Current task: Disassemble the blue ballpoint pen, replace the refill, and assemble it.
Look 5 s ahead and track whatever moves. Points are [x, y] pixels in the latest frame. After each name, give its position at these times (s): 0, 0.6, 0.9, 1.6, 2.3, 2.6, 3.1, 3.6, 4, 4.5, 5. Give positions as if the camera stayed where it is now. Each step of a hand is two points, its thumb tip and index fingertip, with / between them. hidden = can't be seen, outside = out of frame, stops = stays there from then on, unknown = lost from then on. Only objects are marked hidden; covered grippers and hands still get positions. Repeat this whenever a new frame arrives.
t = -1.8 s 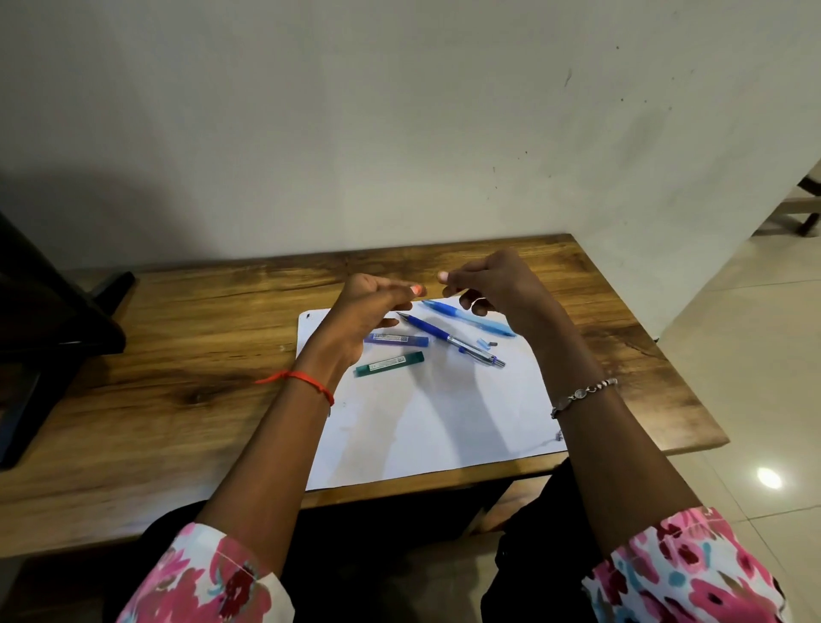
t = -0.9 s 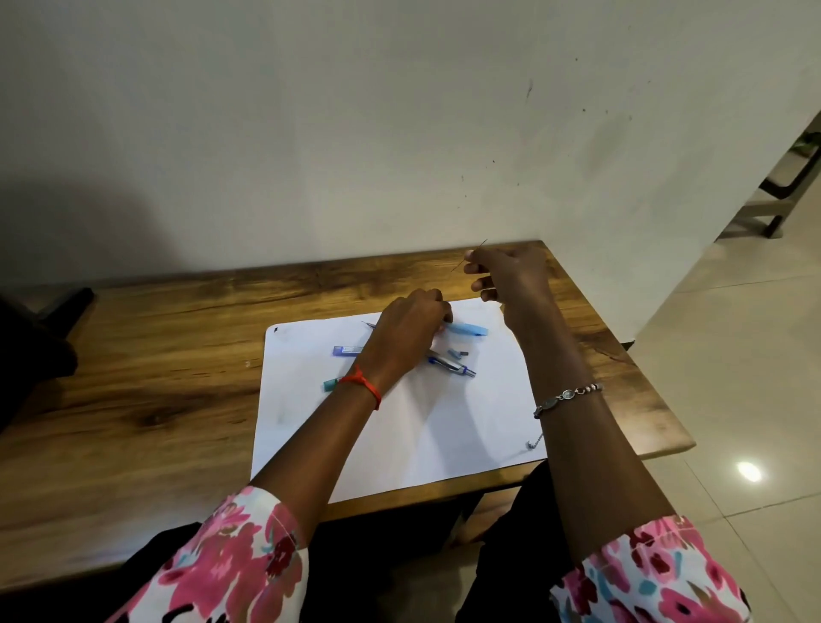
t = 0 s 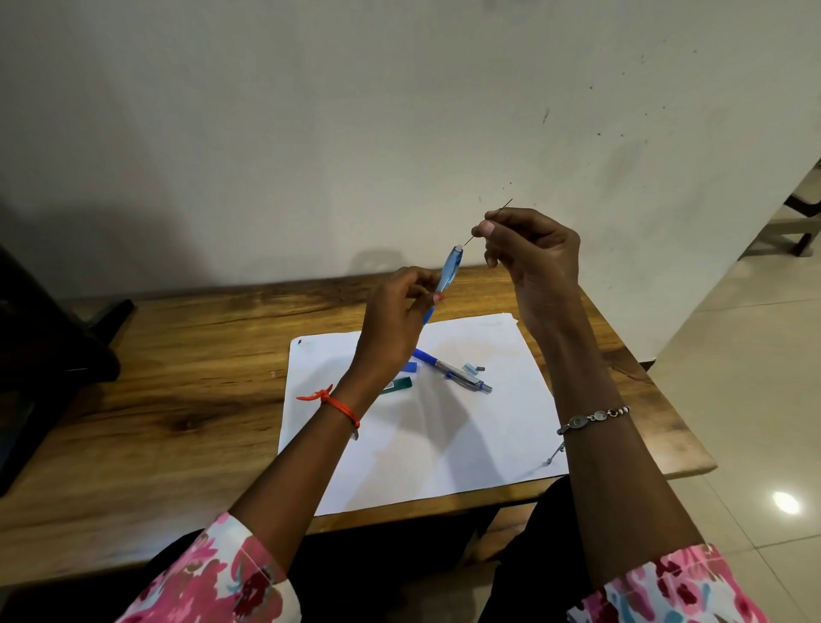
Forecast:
small dark pen end plug: [481, 369] [481, 369] [481, 369] [481, 367] [457, 249] [457, 250] hidden hidden hidden hidden [449, 244]
right hand: [481, 230]/[483, 218] [470, 236]/[473, 225] [471, 245]/[466, 239] [484, 369]/[492, 353] [463, 248]/[459, 229] [464, 249]/[460, 227] [460, 255]/[456, 233] [463, 257]/[455, 236] [462, 261]/[456, 236] [459, 266]/[455, 235] [470, 373]/[483, 355]

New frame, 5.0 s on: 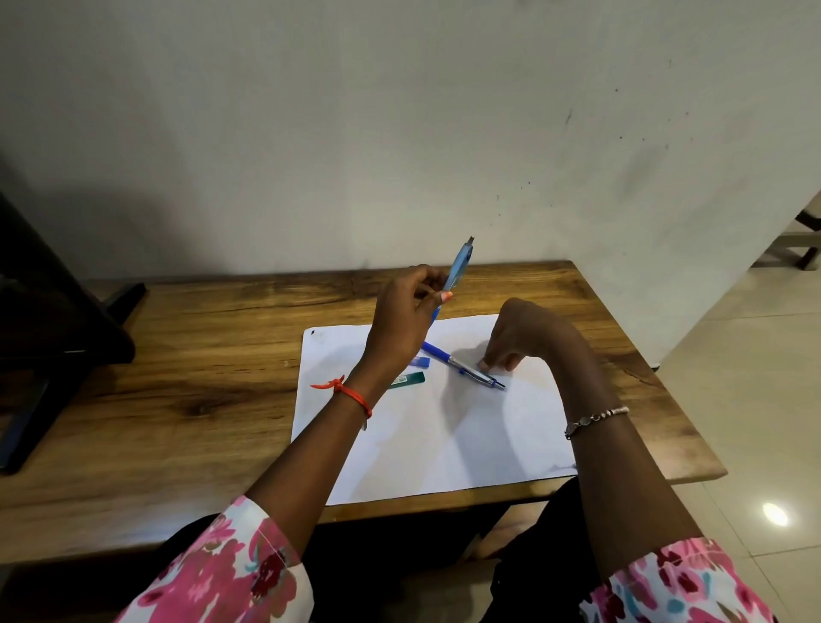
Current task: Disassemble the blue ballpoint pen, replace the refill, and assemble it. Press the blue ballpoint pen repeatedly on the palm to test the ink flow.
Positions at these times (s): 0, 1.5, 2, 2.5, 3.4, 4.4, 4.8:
light blue pen with blue grip: [450, 280] [452, 289] [451, 288] [525, 263] [544, 270] stops
small translucent blue pen cap: [484, 367] [483, 255] [483, 260] hidden hidden hidden hidden
left hand: [448, 286]/[445, 274] [442, 294]/[447, 284] [443, 291]/[448, 279] [460, 312]/[471, 315] [487, 330]/[496, 333] [481, 324]/[502, 335] [479, 322]/[503, 333]
right hand: [482, 371]/[496, 354] [487, 255]/[476, 240] [486, 258]/[475, 240] [567, 199]/[535, 240] [587, 210]/[557, 241] stops

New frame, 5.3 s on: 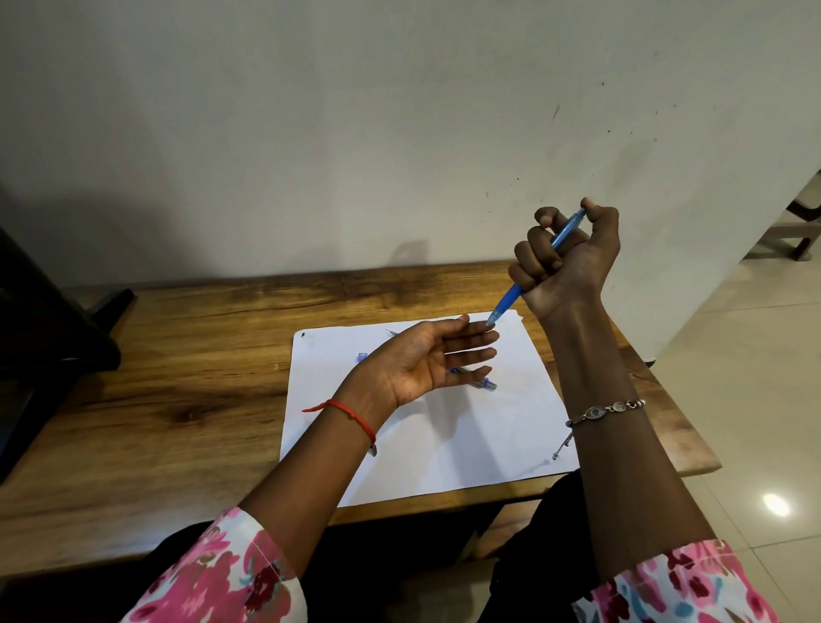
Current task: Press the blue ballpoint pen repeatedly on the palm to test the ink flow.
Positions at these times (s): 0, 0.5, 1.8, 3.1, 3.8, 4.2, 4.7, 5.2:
left hand: [469, 321]/[491, 331] [470, 327]/[491, 336] [474, 334]/[495, 342] stops
right hand: [578, 205]/[542, 231] [576, 200]/[540, 234] [567, 191]/[533, 228] [565, 191]/[531, 230] [566, 195]/[532, 232] [563, 195]/[530, 233] stops

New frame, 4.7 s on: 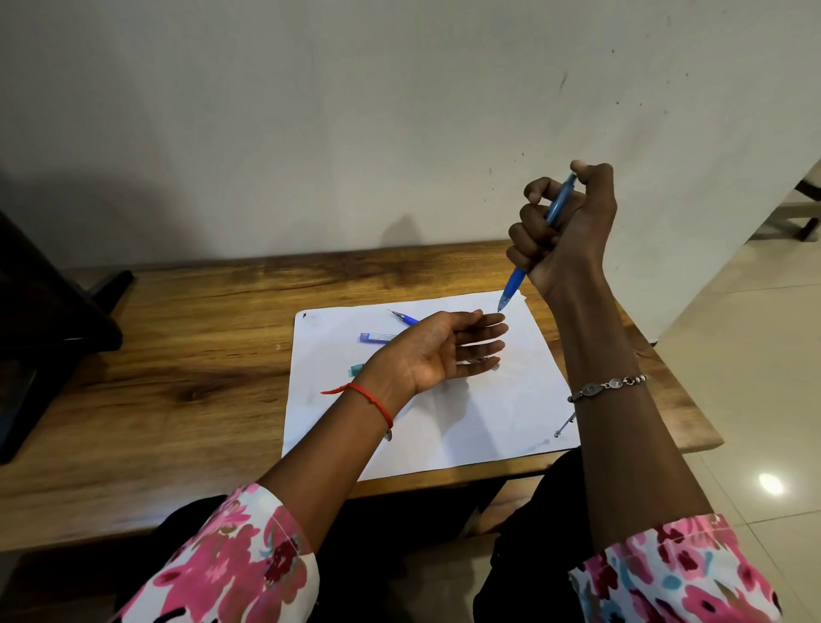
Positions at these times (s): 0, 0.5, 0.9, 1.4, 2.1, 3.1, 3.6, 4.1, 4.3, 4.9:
right hand: [565, 170]/[534, 208] [567, 171]/[540, 209] [568, 170]/[540, 208] [576, 155]/[538, 203] [584, 162]/[551, 215] [571, 162]/[530, 210] stops

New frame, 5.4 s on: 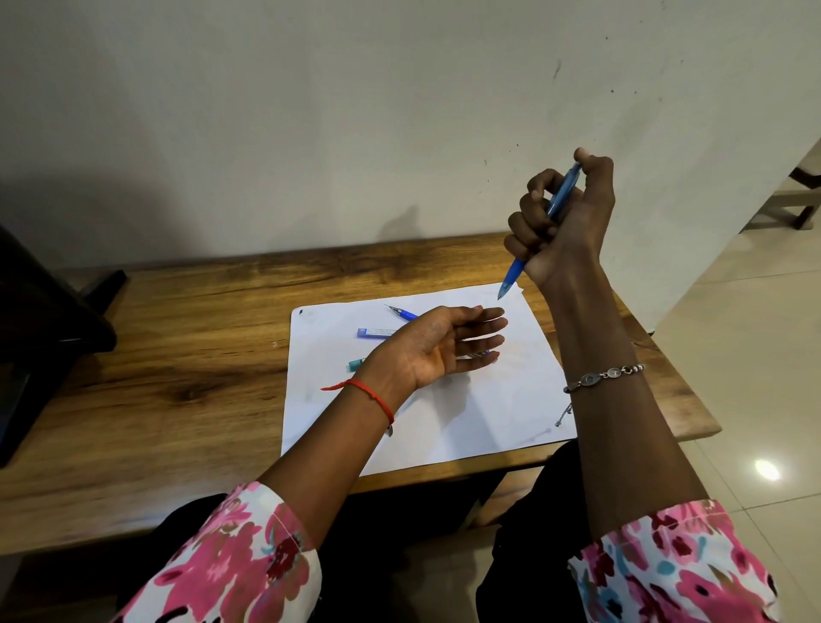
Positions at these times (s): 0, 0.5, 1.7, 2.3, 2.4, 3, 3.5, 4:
right hand: [572, 154]/[537, 201] [568, 158]/[549, 211] [576, 165]/[548, 202] [578, 162]/[553, 208] stops

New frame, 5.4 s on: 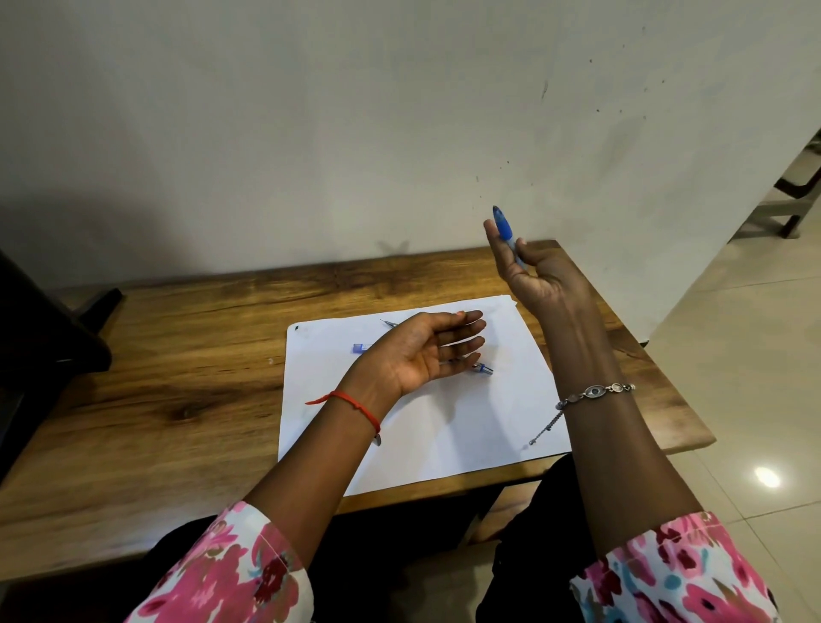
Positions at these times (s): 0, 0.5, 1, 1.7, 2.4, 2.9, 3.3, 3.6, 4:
light blue pen with blue grip: hidden [515, 242] [460, 232] [507, 246] stops
left hand: [468, 320]/[484, 320] [468, 322]/[484, 322] [450, 327]/[469, 323] [458, 330]/[475, 325] [469, 328]/[481, 326] stops

